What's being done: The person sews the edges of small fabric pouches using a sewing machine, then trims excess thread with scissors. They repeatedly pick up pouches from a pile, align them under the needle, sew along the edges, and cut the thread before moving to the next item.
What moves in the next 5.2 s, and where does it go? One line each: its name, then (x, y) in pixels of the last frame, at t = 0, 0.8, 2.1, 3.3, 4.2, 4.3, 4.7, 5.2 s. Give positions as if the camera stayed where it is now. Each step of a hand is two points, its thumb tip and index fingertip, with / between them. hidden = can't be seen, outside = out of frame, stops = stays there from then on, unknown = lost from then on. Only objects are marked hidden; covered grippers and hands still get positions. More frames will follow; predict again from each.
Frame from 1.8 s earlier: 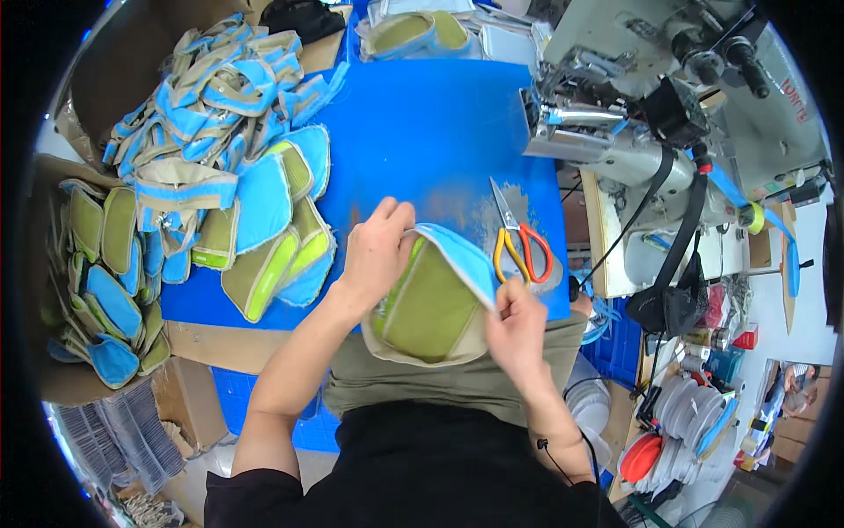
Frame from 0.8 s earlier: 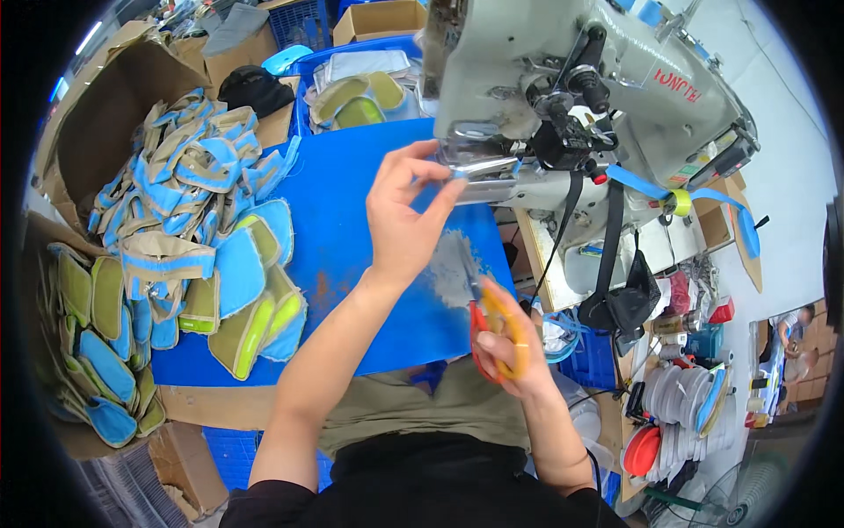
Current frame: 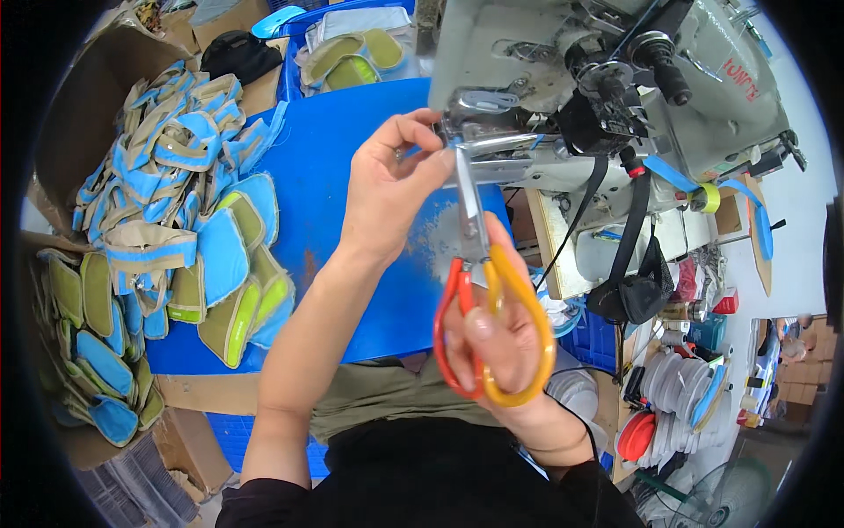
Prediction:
scissors with red and yellow handles: (479, 271) (470, 302) (448, 277) (456, 271) stops
blue and beige zippered fabric loop: hidden hidden (132, 182) (451, 313) (354, 333) (340, 328) (344, 318) (337, 311)
left hand: (452, 158)/(438, 149) (454, 152)/(445, 148) (125, 184)/(127, 158) (317, 306)/(354, 316) (295, 281)/(338, 277) (274, 246)/(305, 237) (244, 234)/(274, 214) (239, 248)/(271, 213)
right hand: (464, 316)/(484, 225) (450, 339)/(474, 269) (418, 289)/(432, 246) (560, 257)/(504, 231) (381, 388)/(390, 380) (379, 399)/(386, 389) (403, 386)/(419, 382) (417, 378)/(430, 370)

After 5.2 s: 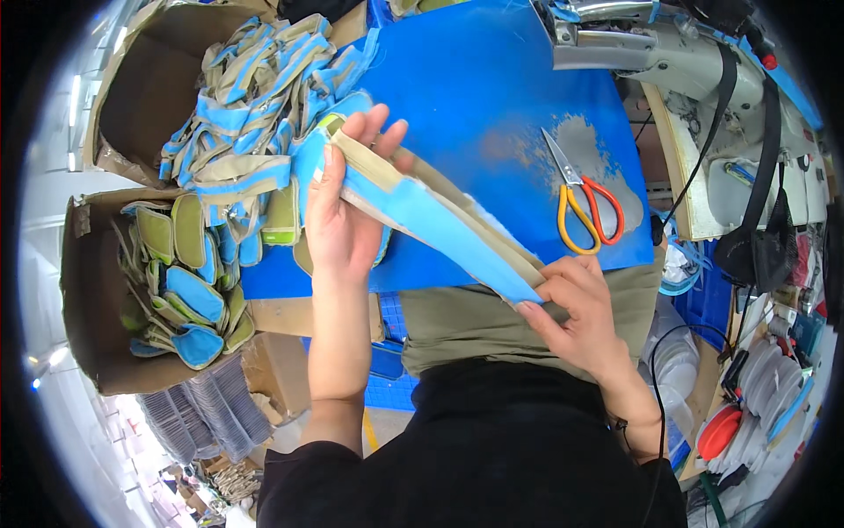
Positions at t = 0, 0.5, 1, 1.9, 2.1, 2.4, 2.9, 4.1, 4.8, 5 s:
blue and beige zippered fabric loop: (435, 218) (433, 223) (466, 226) (461, 234) (463, 250) (465, 256) (479, 219) (491, 233) (478, 229) (478, 247)
left hand: (321, 149)/(359, 114) (305, 148)/(337, 107) (428, 195)/(459, 169) (470, 246)/(446, 194) (468, 292)/(472, 272) (469, 354)/(468, 334) (433, 253)/(446, 242) (476, 245)/(475, 236) (466, 250)/(454, 248) (462, 263)/(453, 254)
right hand: (523, 308)/(539, 300) (512, 315)/(528, 305) (488, 286)/(501, 272) (497, 283)/(501, 265) (501, 301)/(504, 288) (508, 309)/(505, 300) (520, 255)/(523, 248) (504, 244)/(510, 237) (501, 240)/(503, 228) (497, 263)/(493, 247)

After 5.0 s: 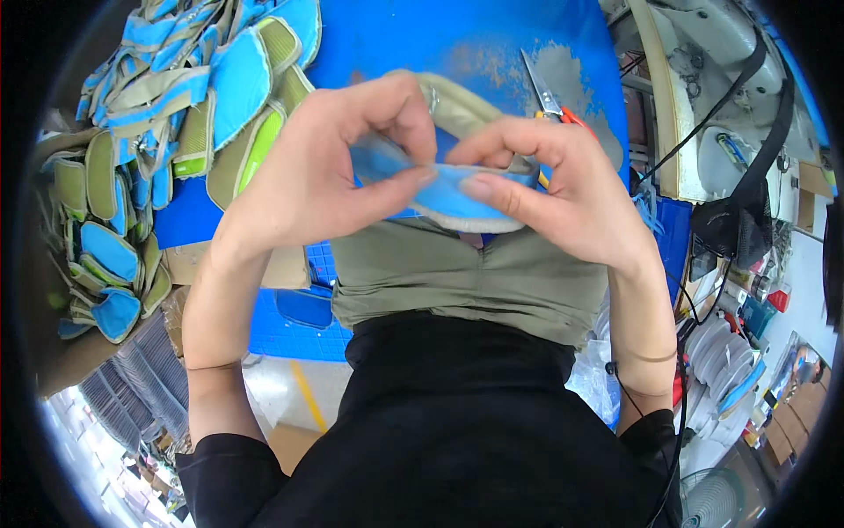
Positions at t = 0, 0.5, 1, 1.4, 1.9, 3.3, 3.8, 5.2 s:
blue and beige zippered fabric loop: (446, 161) (455, 198) (422, 202) (540, 180) (498, 149) (435, 250) (441, 227) (464, 185)
green mesh panel with lime stripe: hidden hidden hidden hidden hidden (182, 1) (350, 94) (463, 68)
left hand: (422, 182)/(412, 167) (429, 199)/(432, 169) (424, 197)/(419, 130) (400, 198)/(437, 156) (363, 148)/(361, 121) (143, 68)/(151, 60) (292, 126)/(297, 110) (468, 154)/(435, 156)
right hand: (472, 185)/(464, 165) (471, 224)/(474, 217) (471, 213)/(476, 212) (742, 141)/(699, 95) (730, 170)/(713, 128) (445, 337)/(432, 342) (490, 305)/(476, 296) (523, 181)/(528, 159)

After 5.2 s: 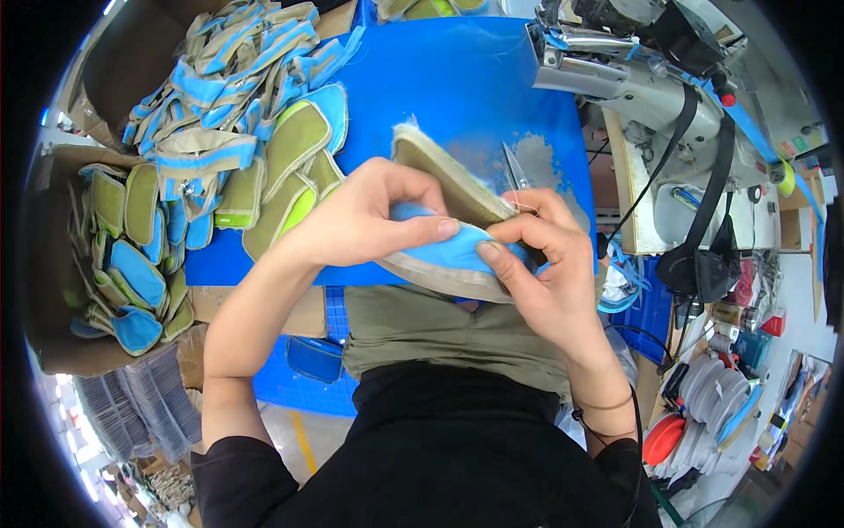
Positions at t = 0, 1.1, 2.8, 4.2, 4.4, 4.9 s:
blue and beige zippered fabric loop: (448, 257) (453, 279) (451, 277) (488, 125) (484, 117) (474, 113)
green mesh panel with lime stripe: (448, 178) (434, 228) (453, 251) (562, 189) (556, 178) (521, 159)
left hand: (450, 237)/(430, 238) (408, 259)/(411, 247) (416, 257)/(388, 265) (506, 45)/(507, 25) (487, 8)/outside outside
right hand: (487, 253)/(491, 238) (475, 275)/(480, 267) (481, 273)/(510, 279) (544, 105)/(520, 92) (549, 86)/(524, 76) (545, 68)/(527, 69)

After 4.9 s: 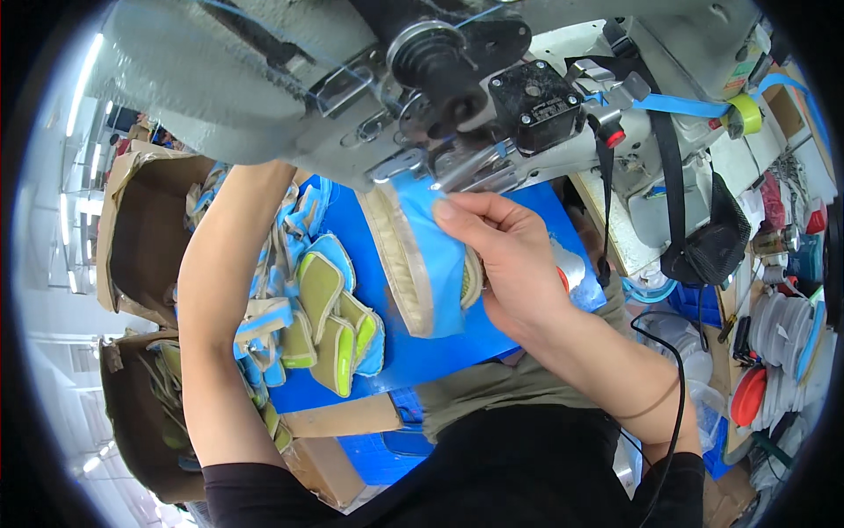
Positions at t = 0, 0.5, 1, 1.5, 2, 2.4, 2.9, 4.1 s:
blue and beige zippered fabric loop: (419, 257) (429, 249) (435, 234) (434, 267) (442, 283) (430, 283) (426, 232) (423, 227)
green mesh panel with lime stripe: (471, 275) (477, 270) (470, 253) (460, 236) (461, 242) (461, 247) hidden hidden
left hand: (370, 123)/(378, 97) (422, 205)/(426, 199) (449, 193)/(449, 184) (428, 274)/(456, 261) (432, 274)/(406, 239) (438, 255)/(429, 241) (458, 268)/(459, 255) (448, 247)/(447, 232)
right hand: (442, 212)/(437, 207) (454, 223)/(447, 210) (460, 214)/(452, 201) (482, 289)/(470, 272) (476, 335)/(479, 348) (455, 333)/(463, 338) (452, 253)/(459, 237) (444, 234)/(454, 223)

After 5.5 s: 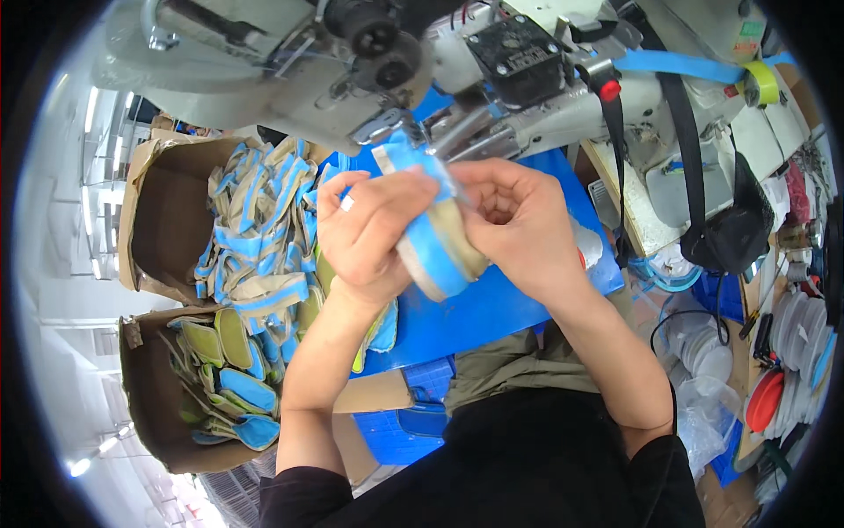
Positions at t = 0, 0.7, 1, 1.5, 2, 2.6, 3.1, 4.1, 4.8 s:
blue and beige zippered fabric loop: (425, 222) (419, 238) (430, 221) (433, 225) (430, 223) (416, 214) (456, 209) (452, 211) (448, 209)
green mesh panel with lime stripe: (472, 253) (446, 225) hidden hidden hidden (409, 201) (452, 203) (449, 203) (441, 213)
left hand: (434, 212)/(430, 188) (441, 244)/(432, 196) (447, 231)/(446, 193) (444, 236)/(446, 205) (449, 241)/(450, 211) (488, 276)/(456, 227) (528, 298)/(514, 242) (508, 288)/(480, 231) (413, 149)/(402, 132)
right hand: (451, 210)/(447, 186) (450, 244)/(453, 220) (456, 224)/(451, 209) (464, 240)/(456, 214) (484, 200)/(468, 218) (491, 190)/(485, 209) (531, 196)/(495, 189) (539, 181)/(498, 177) (488, 196)/(496, 206)

